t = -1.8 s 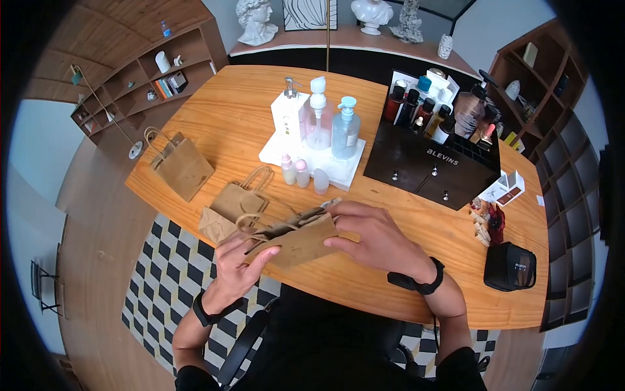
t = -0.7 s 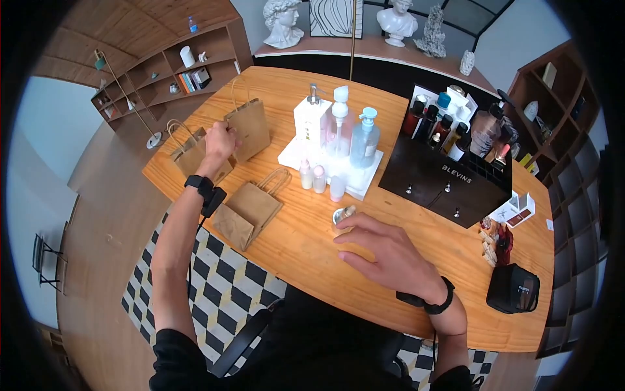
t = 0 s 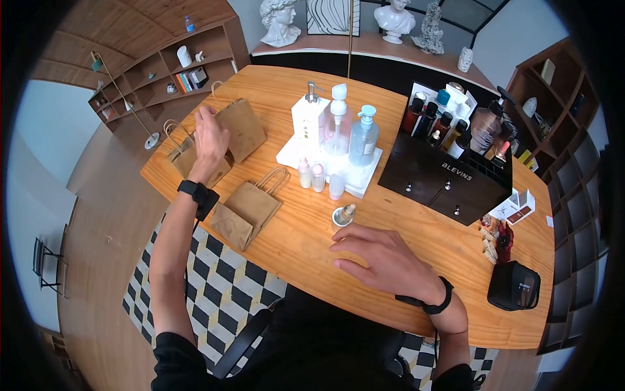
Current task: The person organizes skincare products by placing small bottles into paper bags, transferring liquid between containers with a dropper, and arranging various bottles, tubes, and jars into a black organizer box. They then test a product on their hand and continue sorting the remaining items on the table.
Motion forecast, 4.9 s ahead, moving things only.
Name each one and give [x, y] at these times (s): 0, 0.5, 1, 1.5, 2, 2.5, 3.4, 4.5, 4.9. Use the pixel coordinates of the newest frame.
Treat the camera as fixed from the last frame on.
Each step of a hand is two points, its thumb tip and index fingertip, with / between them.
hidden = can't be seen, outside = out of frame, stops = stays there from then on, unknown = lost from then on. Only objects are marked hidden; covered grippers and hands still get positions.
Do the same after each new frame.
small frosted bottle: [318, 182] [318, 182] [318, 182] [318, 182] [318, 182] [314, 181] [310, 239] [317, 259] [317, 257]
small pink bottle cap: [317, 169] [317, 169] [317, 169] [317, 169] [317, 169] [318, 167] [321, 222] [326, 242] [328, 248]
left hand: [218, 125]/[211, 111] [239, 202]/[222, 180] [253, 240]/[219, 201] [282, 221]/[275, 202] [315, 265]/[313, 250] [295, 272]/[294, 256] [319, 255]/[309, 223] [325, 267]/[318, 254] [323, 266]/[319, 248]
right hand: [338, 263]/[339, 251] [341, 265]/[343, 253] [364, 248]/[366, 233] [381, 224]/[386, 213] [361, 193]/[363, 184] [317, 175]/[318, 165] [318, 228]/[324, 220] [324, 249]/[332, 241] [323, 255]/[329, 241]

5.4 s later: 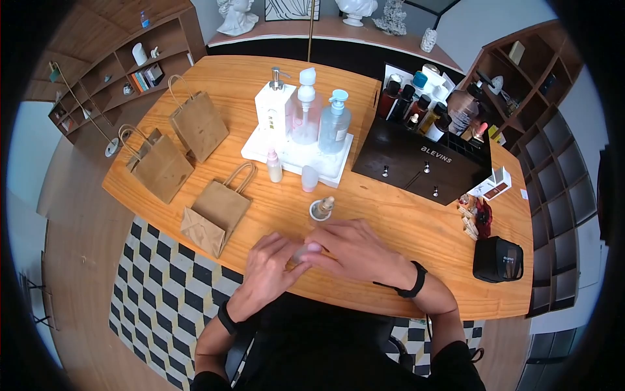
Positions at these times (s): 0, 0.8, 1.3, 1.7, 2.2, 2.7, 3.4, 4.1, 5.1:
small frosted bottle: [300, 254] [298, 251] [300, 251] [297, 244] [290, 238] [290, 236] [295, 227] [297, 227] [301, 226]
small pink bottle cap: [313, 247] [313, 243] [314, 243] [346, 217] [350, 222] stops
left hand: [309, 262]/[301, 247] [306, 258]/[302, 240] [307, 259]/[303, 241] [305, 254]/[297, 236] [297, 249]/[289, 230] [297, 247]/[289, 227] [300, 236]/[293, 218] [302, 238]/[296, 220] [306, 237]/[299, 218]
right hand: [309, 257]/[314, 243] [309, 255]/[314, 239] [315, 253]/[319, 237] [347, 224]/[342, 212] [341, 203]/[344, 198] [332, 205]/[335, 200] [330, 204]/[333, 202] [337, 200]/[337, 194] [345, 202]/[346, 195]

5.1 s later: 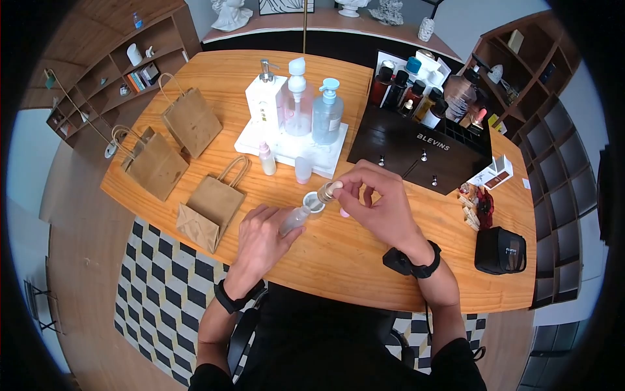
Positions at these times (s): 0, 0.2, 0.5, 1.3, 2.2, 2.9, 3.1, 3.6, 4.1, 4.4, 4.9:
small frosted bottle: [295, 219] [295, 221] [296, 220] [293, 221] hidden [292, 224] [298, 228] [299, 235] [302, 240] [300, 239] [294, 245]
small pink bottle cap: [345, 213] hidden hidden hidden hidden hidden [326, 216] [314, 228] [314, 233] [315, 234] [310, 238]
gold-collared dropper: [327, 193] [320, 199] [318, 202] [317, 201] [320, 198] stops
right hand: [336, 194]/[337, 186] [328, 200]/[329, 193] [327, 202]/[327, 198] [327, 201]/[326, 198] [328, 198]/[331, 192] [352, 208]/[353, 205] [333, 221]/[333, 212] [318, 237]/[311, 222] [320, 239]/[319, 225] [314, 247]/[314, 228] [312, 251]/[314, 231]

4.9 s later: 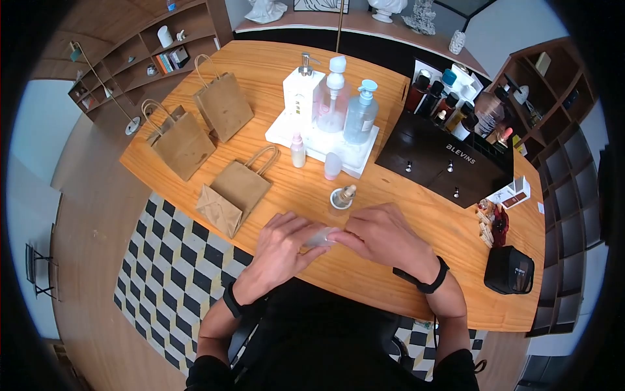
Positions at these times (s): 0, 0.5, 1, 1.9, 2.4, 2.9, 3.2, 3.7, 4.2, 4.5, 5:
brown paper bag: [233, 196] [233, 196] [233, 196] [217, 194] [257, 230] [271, 221] [275, 221] [308, 237] [324, 258] [331, 271] [333, 273]
small frosted bottle: [318, 239] [314, 239] [311, 247] [332, 217] [380, 170] [373, 192] [358, 215] hidden hidden hidden hidden
small pink bottle cap: [334, 234] [331, 237] [326, 245] [353, 218] [418, 177] [409, 192] [396, 210] [365, 249] hidden hidden hidden
left hand: [324, 249]/[320, 228] [322, 250]/[317, 229] [319, 256]/[312, 234] [207, 229]/[172, 184] [224, 250]/[232, 202] [242, 245]/[246, 198] [248, 244]/[247, 193] [273, 257]/[274, 205] [277, 250]/[301, 214] [284, 248]/[312, 224] [288, 253]/[313, 225]
right hand: [336, 246]/[340, 227] [337, 246]/[333, 232] [331, 252]/[328, 238] [350, 229]/[354, 213] [400, 187]/[409, 165] [394, 200]/[402, 180] [384, 223]/[388, 200] [366, 256]/[371, 243] [361, 280]/[362, 271] [357, 297]/[342, 276] [349, 293]/[335, 276]

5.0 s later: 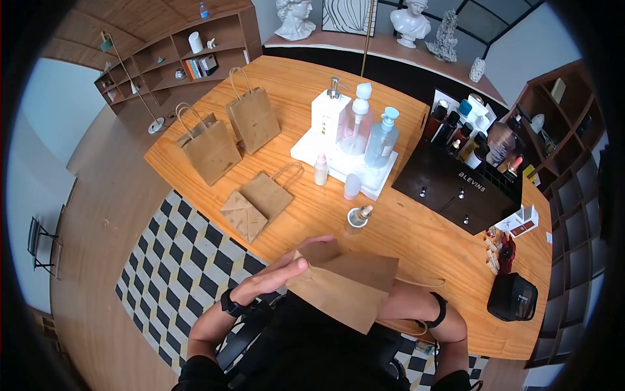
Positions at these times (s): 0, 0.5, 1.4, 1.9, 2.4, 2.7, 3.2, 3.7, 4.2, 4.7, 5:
brown paper bag: [344, 284] [346, 281] [319, 235] [321, 255] [261, 188] [267, 119] [282, 124] [280, 131] stops
left hand: [306, 261]/[330, 239] [300, 251]/[333, 238] [270, 231]/[291, 217] [302, 273]/[292, 254] [238, 196]/[228, 212] [246, 122]/[245, 135] [265, 124]/[263, 137] [262, 136]/[261, 145] [260, 217]/[235, 183] [268, 240]/[236, 196] [269, 240]/[238, 195]
right hand: [357, 305]/[345, 288] [370, 309]/[359, 300] [357, 259]/[366, 250] [353, 273]/[365, 264] [357, 278]/[364, 256] [360, 283]/[364, 262] [359, 289]/[363, 270] [355, 289]/[361, 275] [356, 292]/[363, 279] stops

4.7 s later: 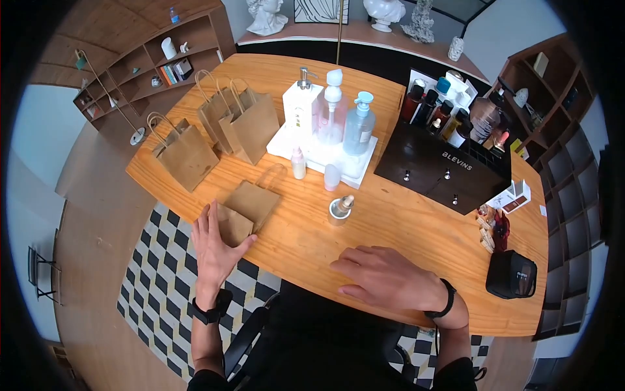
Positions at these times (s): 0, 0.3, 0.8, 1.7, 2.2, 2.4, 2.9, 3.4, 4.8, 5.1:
frosted squeeze tube with pink cap: [332, 177] [332, 177] [332, 177] [328, 172] [302, 232] [310, 237] [333, 245] [334, 248] [325, 250] [326, 252]
left hand: [252, 241]/[214, 200] [253, 240]/[216, 199] [268, 240]/[254, 210] [297, 268]/[293, 252] [305, 249]/[300, 235] [309, 253]/[304, 234] [334, 267]/[327, 234] [337, 262]/[329, 242] [326, 260]/[321, 242] [326, 260]/[320, 243]
right hand: [342, 289]/[346, 274] [344, 291]/[349, 276] [369, 251]/[371, 232] [336, 175]/[334, 161] [312, 246]/[309, 222] [318, 238]/[318, 218] [331, 236]/[342, 234] [331, 240]/[341, 235] [328, 262]/[330, 237] [330, 258]/[331, 236]

